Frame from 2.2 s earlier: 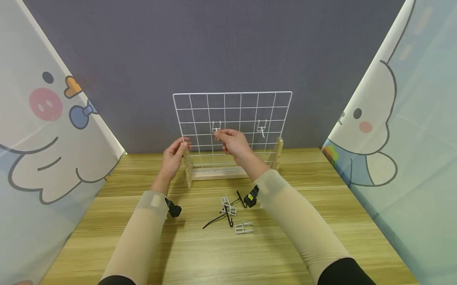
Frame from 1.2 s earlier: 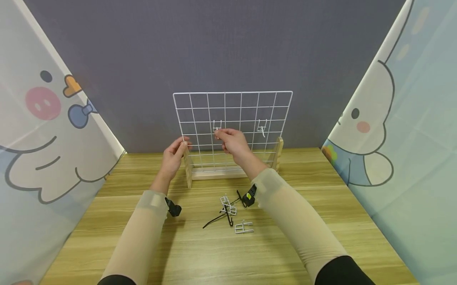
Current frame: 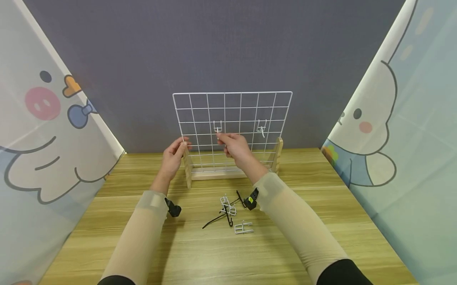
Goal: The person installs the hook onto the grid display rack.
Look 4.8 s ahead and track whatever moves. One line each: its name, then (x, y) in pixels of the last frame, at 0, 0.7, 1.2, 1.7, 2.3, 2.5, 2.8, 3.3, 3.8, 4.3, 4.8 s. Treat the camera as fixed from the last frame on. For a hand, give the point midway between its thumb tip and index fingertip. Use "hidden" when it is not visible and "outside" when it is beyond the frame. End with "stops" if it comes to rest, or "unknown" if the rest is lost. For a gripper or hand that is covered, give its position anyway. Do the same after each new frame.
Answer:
black wire hook: (239, 199) (239, 199) (239, 199) (239, 199) (239, 199) (239, 199) (239, 199) (239, 200) (241, 197) (246, 191) (249, 193)
right hand: (215, 135) (218, 142) (224, 156) (235, 175) (248, 194) (249, 198) (246, 200) (243, 204) (245, 203) (255, 196) (257, 190)

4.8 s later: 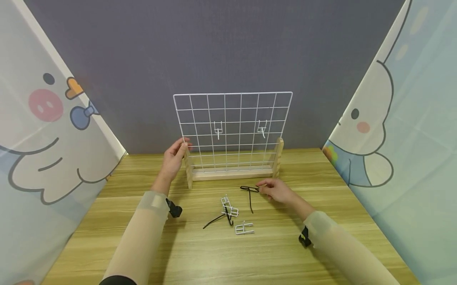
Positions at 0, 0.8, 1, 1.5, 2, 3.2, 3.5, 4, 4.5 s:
right hand: (258, 190) (257, 191) (258, 189) (260, 192) (256, 203) stops

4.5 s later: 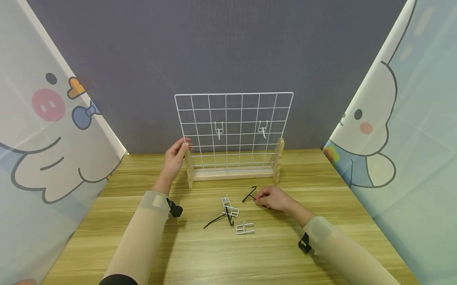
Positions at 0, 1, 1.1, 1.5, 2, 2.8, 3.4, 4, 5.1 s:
black wire hook: (252, 196) (253, 197) (252, 197) (251, 198) (252, 198) (251, 193) (247, 181) (242, 171) (237, 156)
right hand: (256, 205) (257, 204) (257, 205) (256, 205) (256, 205) (254, 201) (249, 188) (242, 178) (236, 162)

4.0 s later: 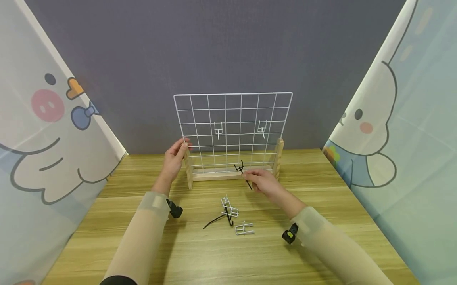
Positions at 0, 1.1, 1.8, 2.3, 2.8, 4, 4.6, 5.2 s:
black wire hook: (241, 171) (236, 156) (233, 148) (232, 145) stops
right hand: (242, 178) (235, 162) (232, 154) (231, 149) (231, 147) (231, 147) (231, 147) (234, 149)

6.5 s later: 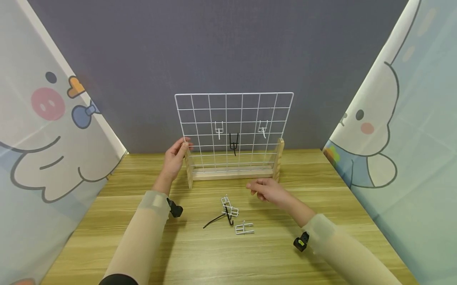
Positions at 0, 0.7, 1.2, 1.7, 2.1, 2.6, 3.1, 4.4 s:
white wire hook: (244, 228) (244, 228) (244, 228) (244, 229) (244, 229) (243, 226) (252, 208) (252, 203)
right hand: (248, 192) (246, 222) (244, 228) (243, 229) (243, 229) (242, 227) (250, 208) (255, 200)

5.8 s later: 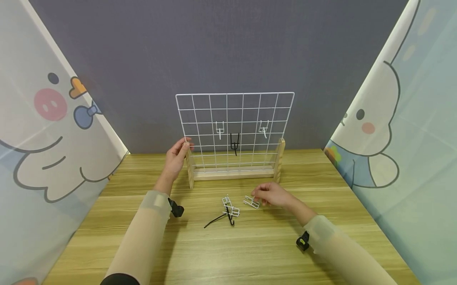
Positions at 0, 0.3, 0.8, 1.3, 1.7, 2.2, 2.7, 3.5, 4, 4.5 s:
white wire hook: (251, 202) (251, 202) (251, 202) (252, 201) (253, 200) (254, 200) (251, 201) (250, 201) (250, 201) (250, 190)
right hand: (253, 198) (254, 195) (254, 199) (258, 195) (261, 199) (264, 204) (261, 212) (255, 210) (254, 210) (253, 199)

